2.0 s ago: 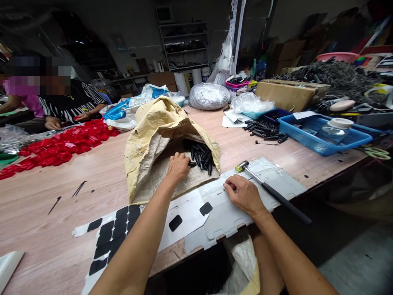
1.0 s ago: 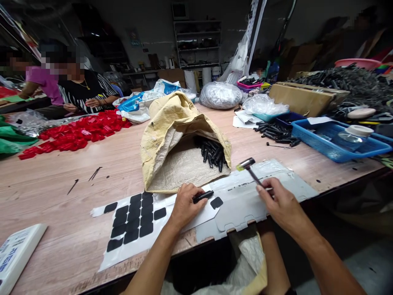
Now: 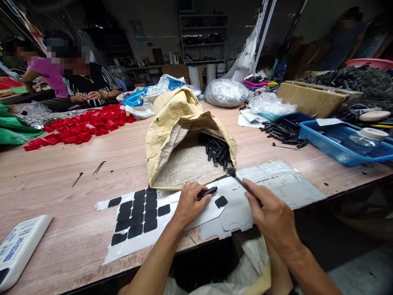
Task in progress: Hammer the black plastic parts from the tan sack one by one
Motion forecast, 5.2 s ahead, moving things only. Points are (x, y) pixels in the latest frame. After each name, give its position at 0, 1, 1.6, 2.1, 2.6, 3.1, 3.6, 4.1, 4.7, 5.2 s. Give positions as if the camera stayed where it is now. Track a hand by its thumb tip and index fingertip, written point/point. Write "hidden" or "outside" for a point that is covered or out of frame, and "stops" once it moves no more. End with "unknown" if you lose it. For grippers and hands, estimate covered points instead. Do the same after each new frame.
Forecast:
small mallet with black handle: (258, 197) (280, 190) (280, 190) (280, 190) (280, 190) (280, 190) (283, 192) (247, 220) (243, 224) (292, 204)
black plastic part: hidden hidden hidden hidden (206, 155) (199, 165) (211, 196) (207, 196) (209, 195) (209, 190)
right hand: (252, 194)/(244, 179) (269, 180)/(264, 171) (267, 179)/(264, 170) (266, 179)/(264, 170) (266, 179)/(264, 171) (266, 179)/(264, 171) (269, 176)/(265, 168) (240, 213)/(227, 196) (233, 212)/(218, 198) (278, 187)/(275, 180)

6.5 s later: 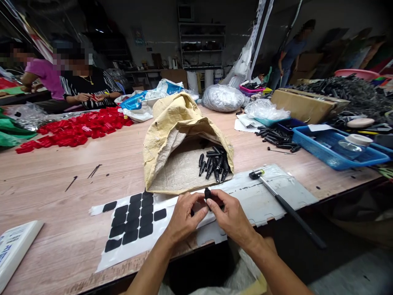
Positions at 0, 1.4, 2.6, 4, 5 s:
small mallet with black handle: (286, 206) (286, 206) (285, 205) (244, 217) (287, 207)
left hand: (208, 207)/(209, 200) (203, 204)/(207, 201) (214, 268)/(217, 254) (205, 202)/(205, 198) (201, 192)/(201, 201)
right hand: (210, 200)/(205, 196) (210, 209)/(217, 211) (268, 189)/(270, 186) (232, 205)/(224, 191) (271, 189)/(267, 179)

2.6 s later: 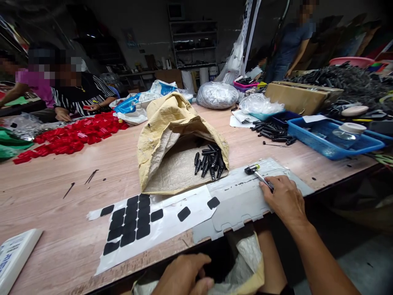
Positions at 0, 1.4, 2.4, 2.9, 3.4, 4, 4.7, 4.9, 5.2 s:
small mallet with black handle: (280, 198) (237, 213) (282, 200) (279, 198) (279, 198) (279, 198) (270, 196) (239, 209) (235, 212)
black plastic part: hidden (198, 198) (198, 193) (198, 194) (214, 263) hidden hidden hidden hidden
black plastic part: (196, 159) (196, 159) (196, 159) (196, 159) (196, 159) (197, 163) (197, 194) (196, 194) (193, 194)
left hand: (210, 264)/(214, 251) (202, 200)/(201, 196) (196, 190)/(197, 200) (197, 192)/(195, 204) (210, 271)/(215, 261) (198, 166)/(195, 168) (200, 197)/(200, 193) stops
right hand: (264, 184)/(265, 180) (227, 201)/(218, 188) (266, 183)/(262, 173) (263, 179)/(260, 172) (261, 179)/(261, 172) (261, 179)/(260, 172) (254, 180)/(250, 170) (227, 195)/(218, 185) (223, 199)/(212, 188)

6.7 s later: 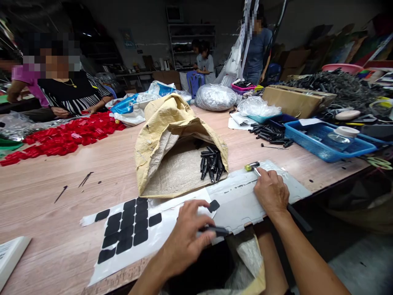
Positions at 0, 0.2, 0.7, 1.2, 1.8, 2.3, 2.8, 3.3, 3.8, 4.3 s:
small mallet with black handle: (278, 197) (278, 197) (278, 197) (278, 197) (278, 197) (277, 194) (236, 222) (229, 230) (276, 200) (276, 199)
black plastic part: (215, 231) (215, 268) hidden hidden hidden hidden hidden hidden hidden hidden
black plastic part: hidden hidden hidden hidden (196, 164) (199, 203) stops
left hand: (213, 231)/(215, 228) (215, 280)/(218, 268) (197, 149)/(194, 147) unknown
right hand: (260, 177)/(258, 169) (260, 177)/(259, 170) (260, 177)/(258, 170) (260, 177)/(258, 169) (260, 177)/(258, 170) (261, 177)/(257, 169) (225, 209)/(214, 195) (218, 212)/(205, 198) (257, 180)/(254, 173) (256, 180)/(254, 172)

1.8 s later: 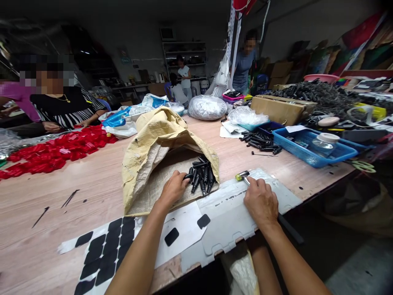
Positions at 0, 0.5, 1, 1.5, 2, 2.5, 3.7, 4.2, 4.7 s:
small mallet with black handle: (270, 206) (268, 205) (225, 240) (217, 250) (268, 211) (267, 210) (267, 210) (267, 210) (235, 222)
black plastic part: (187, 176) (189, 219) (188, 219) (186, 219) (187, 217) (188, 218) hidden hidden hidden
black plastic part: hidden hidden hidden hidden hidden hidden (189, 172) (188, 200) (189, 211)
left hand: (187, 179)/(188, 180) (192, 223)/(193, 214) (190, 221)/(192, 217) (189, 221)/(191, 219) (189, 220)/(191, 216) (189, 222)/(191, 218) (189, 174)/(188, 173) (187, 204)/(188, 200) (190, 215)/(190, 212)
right hand: (251, 187)/(249, 179) (251, 187)/(248, 179) (214, 226)/(202, 210) (206, 229)/(194, 214) (248, 190)/(245, 183) (248, 190)/(245, 182) (248, 190)/(245, 182) (247, 190)/(245, 182) (222, 205)/(215, 195)

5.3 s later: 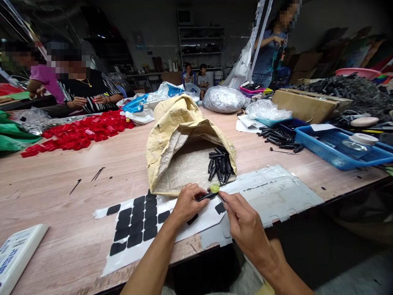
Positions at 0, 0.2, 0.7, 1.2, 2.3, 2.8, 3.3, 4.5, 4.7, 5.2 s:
small mallet with black handle: (243, 218) (242, 218) (287, 201) (288, 201) (288, 201) (271, 198) (242, 213) (284, 195) stops
black plastic part: (207, 196) (207, 196) (208, 198) (221, 225) hidden hidden hidden hidden hidden hidden
black plastic part: hidden hidden hidden hidden (209, 177) (206, 196) (206, 196) (213, 209) (222, 259) hidden
left hand: (208, 200)/(209, 198) (207, 201)/(209, 197) (209, 202)/(208, 198) (220, 233)/(221, 226) (209, 182)/(208, 181) (207, 200)/(206, 198) (205, 201)/(205, 198) (213, 216)/(211, 212) (216, 268)/(221, 257) (220, 187)/(219, 186)
right hand: (229, 206)/(219, 192) (230, 204)/(220, 192) (268, 180)/(265, 173) (267, 180)/(265, 173) (268, 180)/(265, 174) (255, 182)/(249, 172) (229, 200)/(218, 188) (266, 174)/(264, 168) stops

